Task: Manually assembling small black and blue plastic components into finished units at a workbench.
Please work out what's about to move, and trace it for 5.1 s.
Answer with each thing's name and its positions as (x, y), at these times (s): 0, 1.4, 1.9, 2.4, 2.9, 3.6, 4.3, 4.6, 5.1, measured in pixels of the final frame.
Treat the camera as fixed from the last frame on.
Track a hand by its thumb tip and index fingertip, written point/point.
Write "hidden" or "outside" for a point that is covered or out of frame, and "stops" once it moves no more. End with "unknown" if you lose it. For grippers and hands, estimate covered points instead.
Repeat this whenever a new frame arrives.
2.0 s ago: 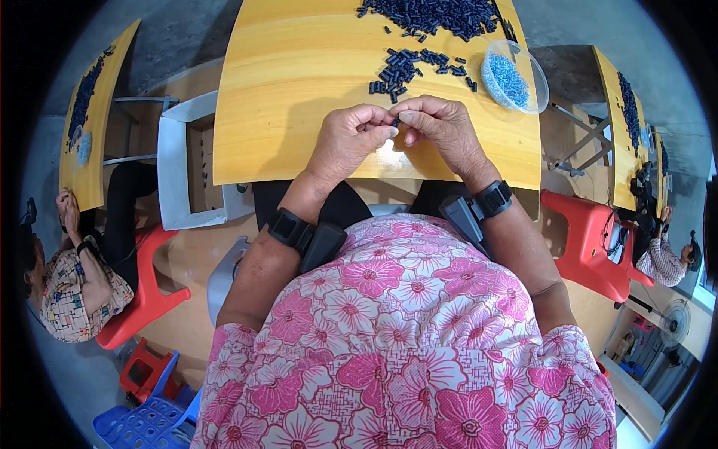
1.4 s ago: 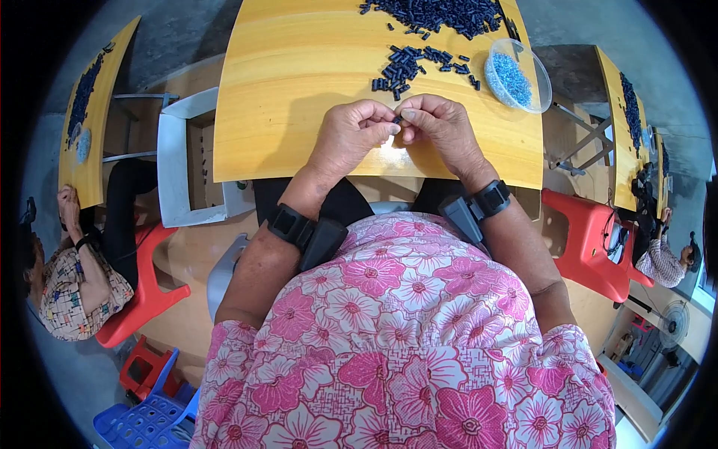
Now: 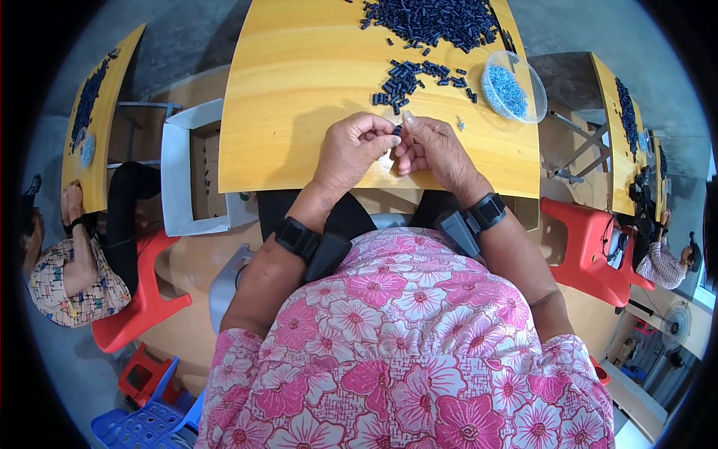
small black plastic tube: (397, 130) (398, 135) (394, 136) (398, 128) (534, 171) hidden hidden hidden hidden
small black plastic tube: (460, 85) (460, 85) (460, 85) (460, 85) (460, 85) (460, 85) (460, 85) (446, 83) (445, 92)
left hand: (394, 139)/(392, 135) (412, 151)/(408, 130) (408, 149)/(403, 128) (397, 142)/(398, 121) (383, 141)/(391, 123) (387, 147)/(397, 133) stops
right hand: (407, 115)/(397, 139) (401, 144)/(394, 131) (396, 146)/(393, 133) (402, 139)/(401, 124) (527, 175)/(532, 164) (534, 156)/(534, 149) (466, 98)/(460, 88) (452, 91)/(445, 85) (448, 96)/(445, 93)

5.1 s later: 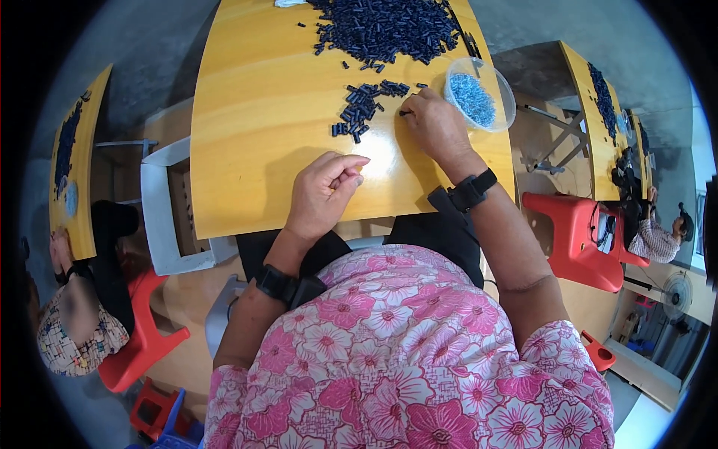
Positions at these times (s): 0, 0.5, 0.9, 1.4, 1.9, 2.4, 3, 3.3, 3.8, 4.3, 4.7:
small black plastic tube: (405, 112) (390, 132) (362, 164) (356, 166) (351, 163) (367, 176) (355, 180) (357, 178) stops
left hand: (354, 179)/(364, 165) (354, 177)/(362, 160) (359, 170)/(358, 161) (353, 168)/(355, 163) (346, 163)/(350, 164) (362, 182)/(366, 173) (350, 186)/(348, 184) (350, 185)/(350, 183) stops
right hand: (410, 113)/(407, 110) (396, 133)/(393, 127) (375, 161)/(367, 156) (369, 166)/(363, 157) (359, 165)/(355, 155) (371, 181)/(368, 172) (376, 179)/(367, 169) (428, 142)/(431, 133) (422, 128)/(420, 127) (422, 130)/(415, 128) (423, 124)/(413, 114)

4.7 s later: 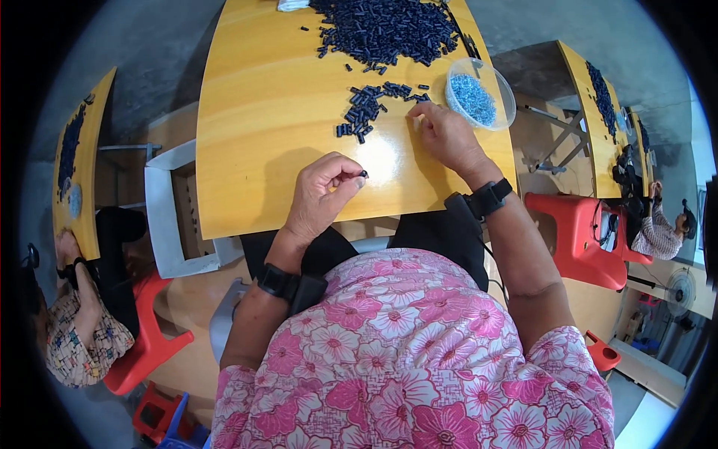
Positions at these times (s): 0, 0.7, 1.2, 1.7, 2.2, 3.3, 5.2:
right hand: (426, 125)/(416, 115) (383, 148)/(374, 130) (371, 153)/(366, 138) (370, 157)/(366, 147) (369, 157)/(361, 150) (369, 168)/(359, 160) (370, 170)/(358, 155)

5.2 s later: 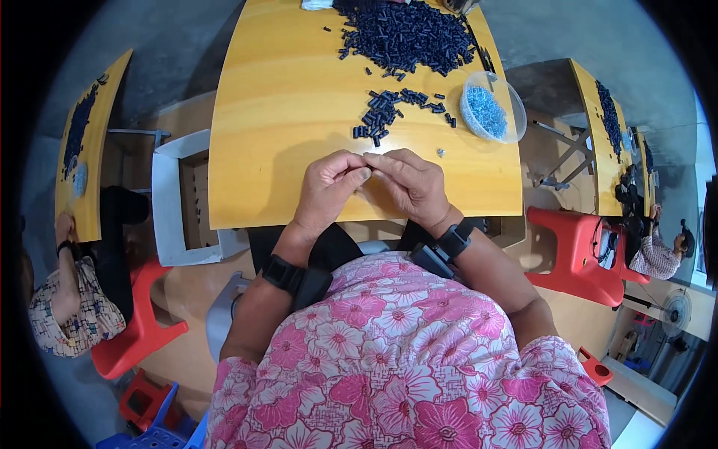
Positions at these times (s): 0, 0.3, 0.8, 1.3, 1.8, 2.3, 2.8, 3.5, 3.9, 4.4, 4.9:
right hand: (383, 172)/(373, 157) (413, 118)/(405, 112) (407, 114)/(402, 107) (411, 130)/(405, 123) (392, 160)/(380, 155) (394, 161)/(379, 157) (391, 165)/(380, 158) (387, 164)/(377, 158) stops

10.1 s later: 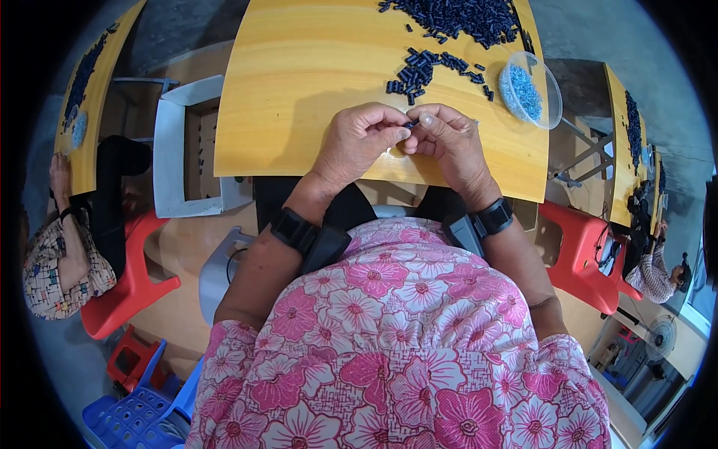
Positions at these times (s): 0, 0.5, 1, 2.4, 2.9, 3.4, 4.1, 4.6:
small black plastic tube: (408, 125) (408, 122) (407, 122) (410, 126) (409, 127) (408, 122) (382, 108) (362, 98)
tiny light blue plastic insert: hidden hidden (409, 122) hidden hidden hidden hidden (366, 98)
left hand: (403, 131)/(406, 125) (403, 130)/(404, 124) (403, 130)/(404, 124) (405, 132)/(406, 128) (402, 132)/(404, 129) (402, 129)/(404, 125) (400, 130)/(401, 124) (365, 105)/(365, 98)
right hand: (422, 116)/(410, 116) (420, 119)/(412, 113) (425, 116)/(419, 112) (421, 121)/(414, 113) (415, 126)/(411, 121) (424, 117)/(413, 106) (423, 115)/(416, 107) (382, 110)/(374, 96)

